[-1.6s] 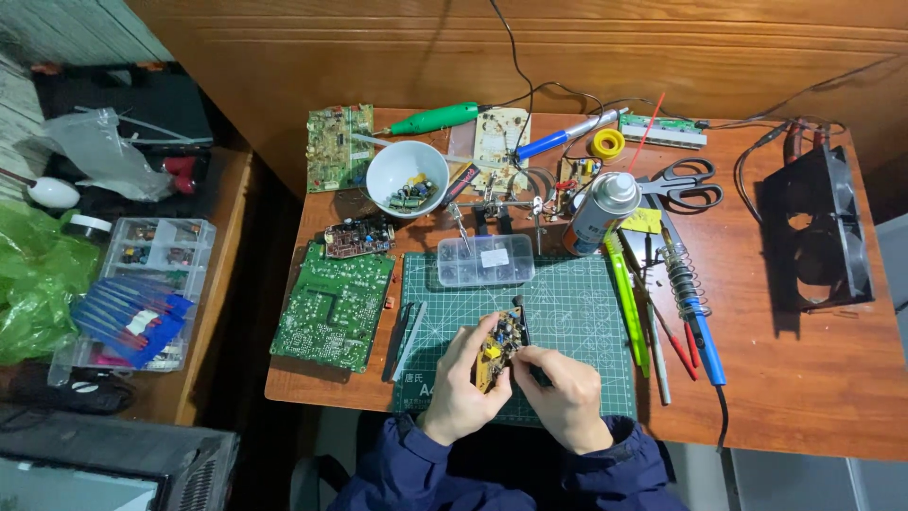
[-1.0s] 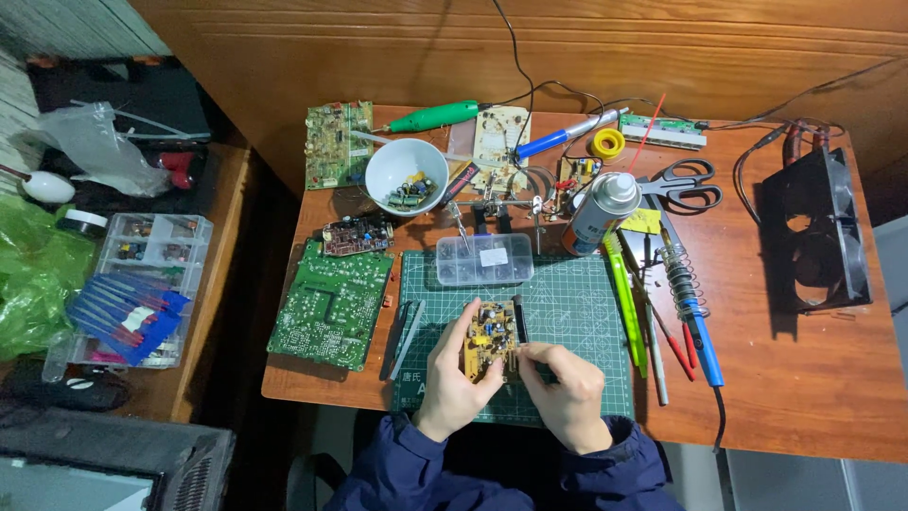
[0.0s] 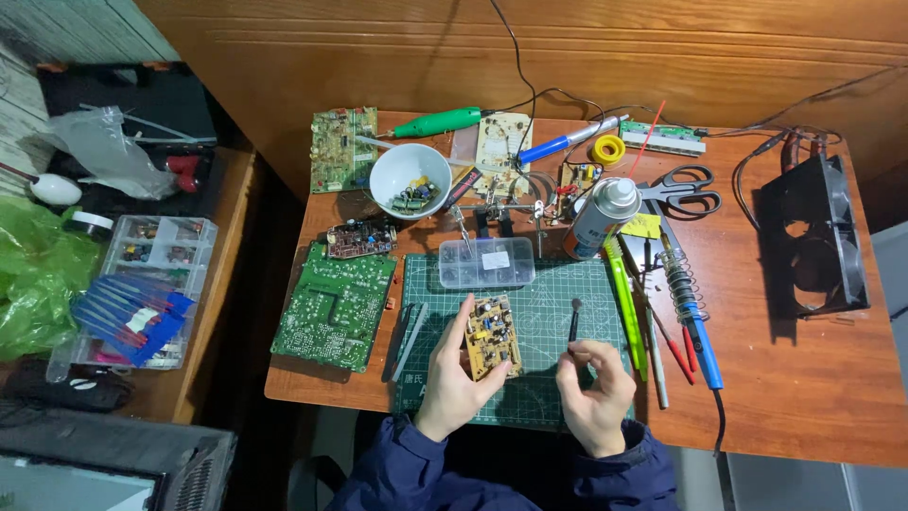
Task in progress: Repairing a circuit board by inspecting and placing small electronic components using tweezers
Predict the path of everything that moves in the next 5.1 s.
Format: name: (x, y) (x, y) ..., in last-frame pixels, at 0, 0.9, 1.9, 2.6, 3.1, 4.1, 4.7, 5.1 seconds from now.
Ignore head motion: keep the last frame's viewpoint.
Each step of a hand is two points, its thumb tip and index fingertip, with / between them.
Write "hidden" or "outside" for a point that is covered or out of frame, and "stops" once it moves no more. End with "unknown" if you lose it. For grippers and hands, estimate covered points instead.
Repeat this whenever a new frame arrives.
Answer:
small yellow-brown circuit board: (492, 338) (492, 335) (489, 305) (385, 342) (392, 339) (484, 336) stops
thin black brush: (572, 338) (586, 371) (521, 325) stops
black tweezers: (396, 342) (396, 342) (396, 342) hidden hidden (516, 348) stops
left hand: (505, 362)/(467, 299) (499, 356)/(468, 296) (497, 347)/(493, 310) (401, 363)/(368, 327) (405, 362)/(374, 325) (496, 355)/(454, 287) stops
right hand: (567, 356)/(573, 348) (572, 356)/(561, 344) (455, 352)/(454, 335) (431, 328)/(433, 334) (444, 320)/(430, 325) (521, 354)/(517, 341) stops

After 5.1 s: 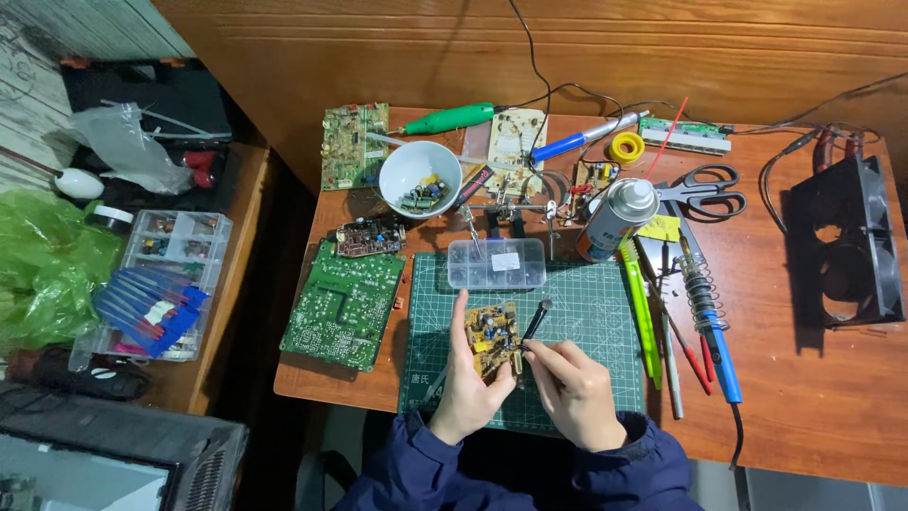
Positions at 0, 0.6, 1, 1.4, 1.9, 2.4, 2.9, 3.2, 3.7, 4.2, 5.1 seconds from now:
left hand: (507, 363)/(463, 292) (508, 366)/(466, 297) (512, 368)/(473, 298) (510, 368)/(473, 291) (506, 363)/(468, 291) (506, 365)/(470, 298) (523, 373)/(483, 305) (528, 377)/(493, 316) (526, 382)/(493, 317) (521, 369)/(470, 287) (521, 370)/(489, 296)
right hand: (530, 361)/(529, 342) (530, 355)/(527, 354) (528, 356)/(543, 376) (529, 359)/(542, 374) (531, 362)/(525, 350) (527, 362)/(526, 357) (524, 359)/(541, 378) stops

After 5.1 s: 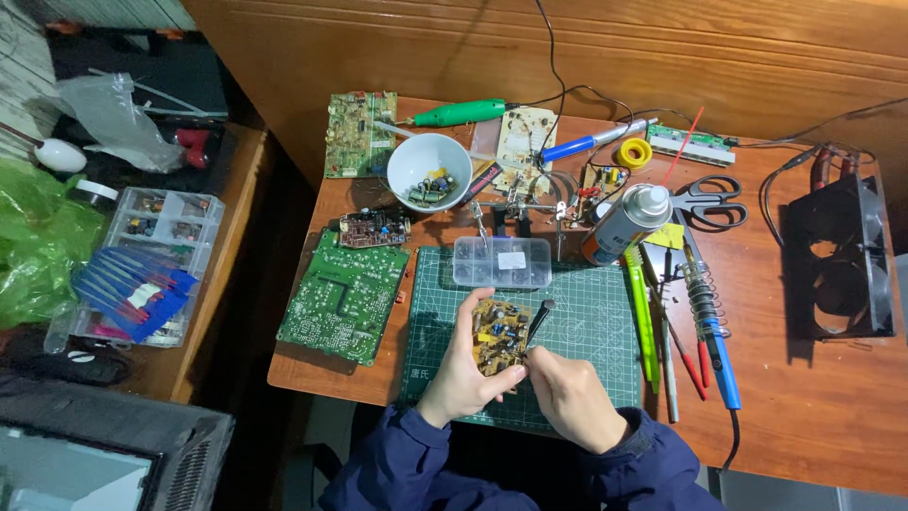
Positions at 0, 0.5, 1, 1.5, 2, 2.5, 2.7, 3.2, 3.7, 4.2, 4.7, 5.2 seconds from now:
black tweezers: hidden hidden (528, 355) (581, 334) (602, 354) stops
left hand: (526, 370)/(496, 294) (523, 365)/(489, 290) (519, 360)/(476, 287) (520, 354)/(473, 285) (523, 361)/(474, 289) stops
right hand: (531, 363)/(540, 378) (533, 360)/(536, 367) (532, 365)/(524, 353) (569, 340)/(575, 325) (666, 363)/(680, 336) (676, 359)/(672, 348) (670, 355)/(668, 350) (677, 357)/(663, 360) (675, 357)/(671, 355) (677, 360)/(682, 368) (685, 366)/(698, 381) (679, 369)/(674, 362)

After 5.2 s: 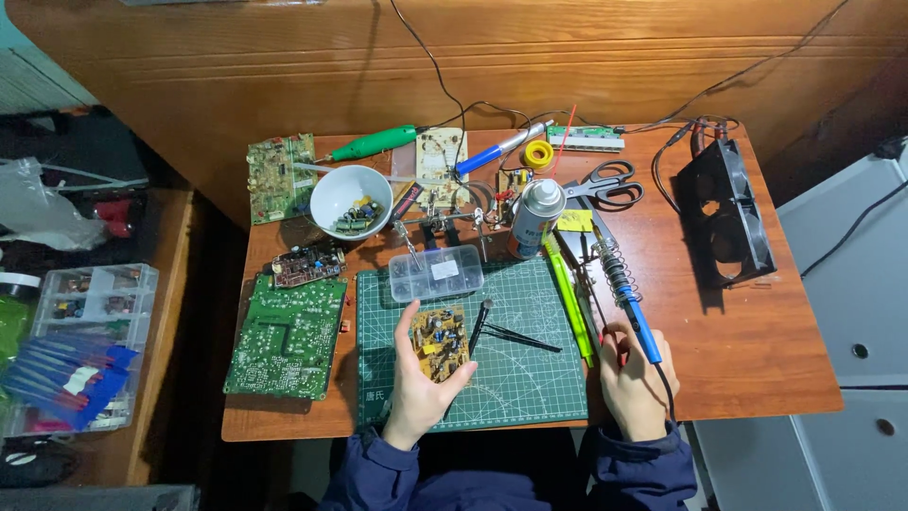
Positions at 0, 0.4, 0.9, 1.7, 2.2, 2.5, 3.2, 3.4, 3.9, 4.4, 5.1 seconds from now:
silver craft knife: (586, 323) (583, 319) (579, 316) (579, 320) (580, 319) (564, 335) (537, 324) stops
red-handled needle file: (597, 309) (595, 311) hidden hidden hidden hidden (576, 308) (576, 308) (579, 317) (573, 324) (522, 341)
right hand: (610, 339)/(606, 334) (595, 337)/(598, 335) (581, 340)/(594, 344) (584, 344)/(589, 344) (588, 338)/(593, 344) (565, 343)/(573, 349) (584, 327)/(587, 335) (587, 330)/(594, 338) (594, 329)/(602, 339) (567, 355)/(565, 347) (522, 346)/(519, 338)

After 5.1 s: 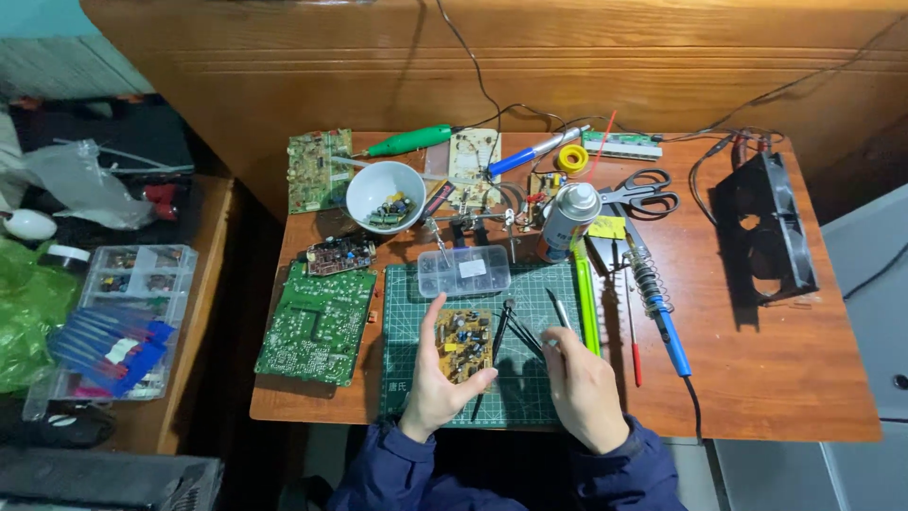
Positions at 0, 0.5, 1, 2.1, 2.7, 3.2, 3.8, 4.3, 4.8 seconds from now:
red-handled needle file: (548, 343) (528, 365) (536, 368) (519, 365) stops
left hand: (492, 368)/(441, 295) (495, 368)/(447, 295) (494, 369)/(460, 303) (496, 373)/(473, 305) (485, 369)/(451, 299) (488, 370)/(456, 300) (490, 374)/(463, 298) (493, 387)/(476, 302) (493, 382)/(466, 298)
right hand: (548, 349)/(545, 341) (519, 366)/(521, 360) (515, 362)/(518, 365) (505, 364)/(501, 358) (509, 366)/(505, 360) (513, 365)/(512, 361) (511, 365)/(511, 363) (504, 369)/(503, 371) (518, 368)/(515, 365)

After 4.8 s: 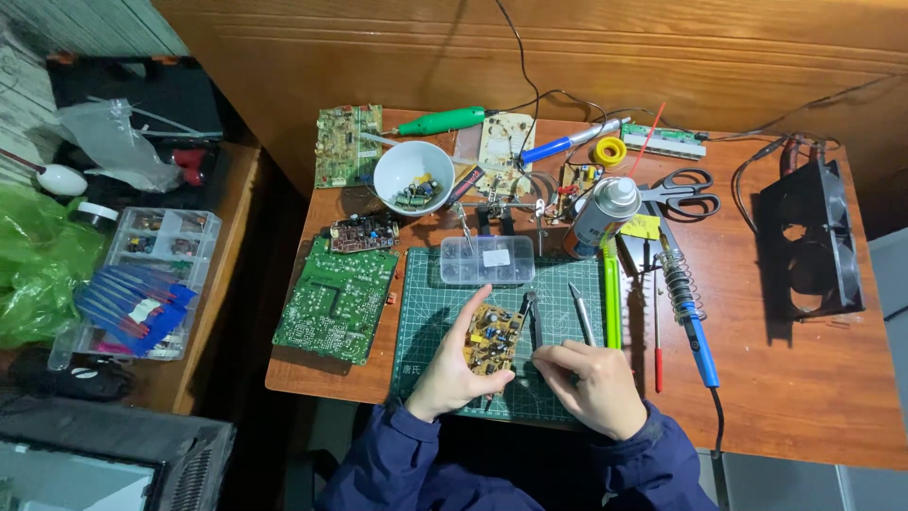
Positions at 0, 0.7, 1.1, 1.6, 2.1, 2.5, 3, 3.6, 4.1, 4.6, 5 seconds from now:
small yellow-brown circuit board: (492, 341) (492, 341) (488, 340) (484, 333) (481, 330) (472, 325) (479, 327) stops
red-handled needle file: (539, 363) (539, 361) (537, 359) (535, 356) (529, 353) stops
left hand: (512, 374)/(491, 286) (512, 374)/(490, 288) (510, 366)/(481, 284) (511, 357)/(466, 284) (507, 352)/(463, 277) (498, 342)/(451, 273) (506, 347)/(455, 280) (504, 346)/(458, 279) stops
right hand: (538, 362)/(535, 359) (535, 359)/(533, 355) (533, 360)/(532, 356) (529, 355)/(528, 351) (524, 356)/(520, 347) (525, 356)/(519, 345) (522, 352)/(523, 343) (525, 353)/(520, 338) (523, 353)/(517, 347) (530, 354)/(527, 344) (527, 353)/(523, 340)

